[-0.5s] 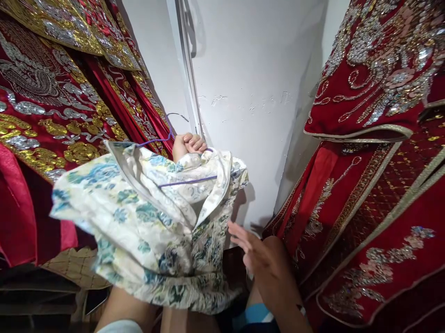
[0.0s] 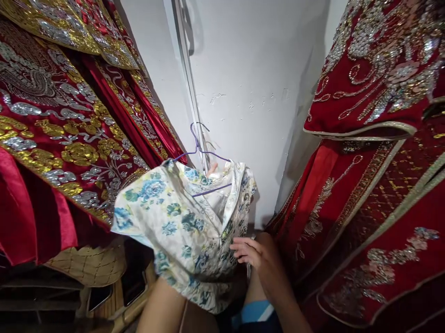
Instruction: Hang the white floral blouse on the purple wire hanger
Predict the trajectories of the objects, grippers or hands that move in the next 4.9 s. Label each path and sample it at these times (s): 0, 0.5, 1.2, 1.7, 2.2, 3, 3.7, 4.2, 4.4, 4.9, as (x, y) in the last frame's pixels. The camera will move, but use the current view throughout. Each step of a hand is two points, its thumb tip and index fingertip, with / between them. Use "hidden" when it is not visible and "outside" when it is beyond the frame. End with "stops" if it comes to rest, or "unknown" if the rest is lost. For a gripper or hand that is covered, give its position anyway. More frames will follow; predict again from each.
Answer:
white floral blouse: (191, 227) (206, 215) (211, 211) (210, 209) (209, 207) (209, 208) (203, 203) (221, 204) (227, 208) (232, 248)
left hand: (213, 158)/(222, 162) (207, 247)/(203, 236) (222, 255)/(212, 242) (227, 248)/(226, 256) (204, 206)/(203, 193) (201, 180)/(202, 182) (163, 165)/(164, 168) (161, 207)/(159, 210) (184, 218)/(184, 223) (220, 223)/(223, 225)

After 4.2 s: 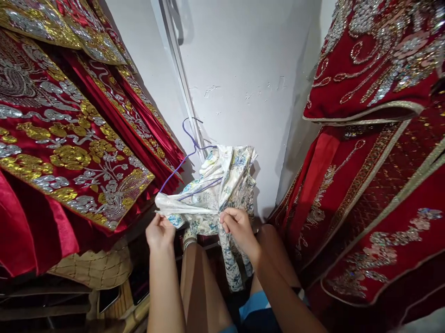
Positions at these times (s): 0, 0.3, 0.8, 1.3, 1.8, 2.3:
white floral blouse: (222, 199) (229, 203) (236, 242) (226, 262) (214, 225) (209, 225)
left hand: (161, 207)/(160, 210) (186, 216)/(186, 221) (223, 218)/(226, 220) (209, 238)/(216, 241) (174, 236)/(170, 247) (173, 198)/(174, 204)
right hand: (221, 214)/(223, 226) (244, 213)/(243, 223) (243, 224)/(240, 228) (226, 239)/(227, 233) (223, 174)/(217, 174) (231, 182)/(232, 184)

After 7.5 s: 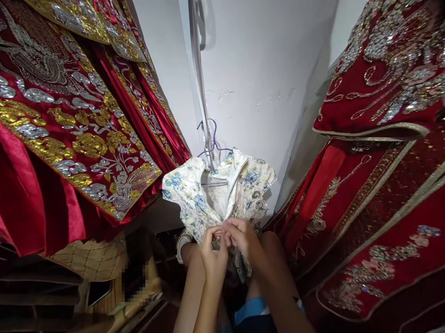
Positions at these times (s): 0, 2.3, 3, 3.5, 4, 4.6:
white floral blouse: (219, 202) (241, 258) (222, 236) (206, 214) (209, 215) (209, 226)
purple wire hanger: (214, 162) (214, 162) (214, 162) (223, 159) (233, 158) (221, 169)
left hand: (225, 233)/(224, 231) (239, 231)/(241, 235) (193, 240)/(186, 241) (169, 192)/(169, 192) (164, 195)/(158, 202) (182, 174)/(190, 159)
right hand: (222, 219)/(223, 233) (248, 218)/(228, 226) (238, 179)/(230, 174) (242, 178)/(247, 181) (244, 186)/(246, 188) (245, 199)/(238, 188)

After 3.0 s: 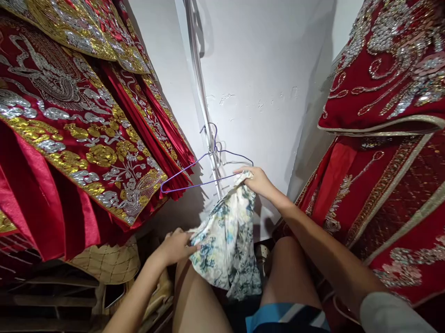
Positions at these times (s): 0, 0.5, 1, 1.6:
white floral blouse: (229, 240) (212, 218) (215, 219) (215, 230)
purple wire hanger: (209, 166) (225, 165) (233, 165) (223, 174)
left hand: (201, 245)/(194, 246) (175, 198)/(175, 198) (170, 201)/(165, 208) (187, 179)/(194, 164)
right hand: (243, 181)/(234, 177) (247, 181)/(252, 184) (249, 189)/(252, 190) (251, 202)/(243, 191)

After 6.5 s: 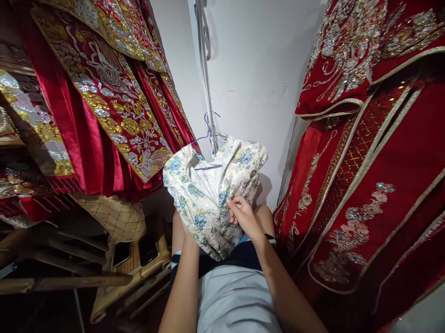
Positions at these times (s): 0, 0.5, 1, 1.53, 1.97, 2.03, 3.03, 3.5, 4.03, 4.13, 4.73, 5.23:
white floral blouse: (214, 196) (213, 191) (212, 192) (212, 187) (209, 188) (209, 190) (216, 190) (237, 189) (232, 219) (229, 221) (227, 212) (212, 200)
right hand: (227, 199)/(231, 206) (220, 208)/(228, 216) (221, 206)/(221, 214) (215, 185)/(217, 193) (213, 142)/(213, 147) (213, 143)/(213, 149) (218, 190)/(220, 196) (232, 207)/(237, 216) (231, 195)/(231, 198) (231, 202)/(230, 202) (245, 175)/(249, 177) (230, 163)/(229, 166)

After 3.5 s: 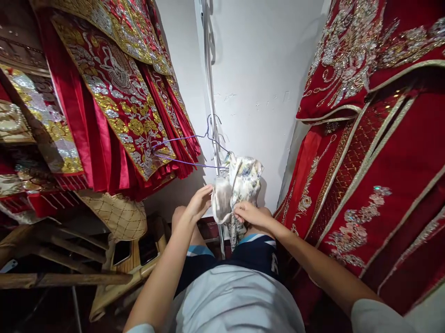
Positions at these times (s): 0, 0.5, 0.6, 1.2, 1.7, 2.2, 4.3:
white floral blouse: (238, 190) (233, 218) (231, 220) (227, 212) (213, 200) (221, 203) (222, 190)
purple wire hanger: (202, 150) (202, 150) (202, 150) (202, 150) (202, 150) (223, 151) (215, 139)
left hand: (215, 188)/(214, 190) (231, 185)/(234, 182) (228, 185)/(236, 188) (186, 204)/(184, 209) (174, 174)/(176, 178) (185, 157)/(183, 163) (175, 160)/(174, 166)
right hand: (233, 207)/(238, 216) (233, 195)/(232, 198) (233, 202)/(231, 202) (246, 176)/(250, 178) (231, 164)/(231, 167) (234, 166)/(238, 170) (257, 142)/(246, 151)

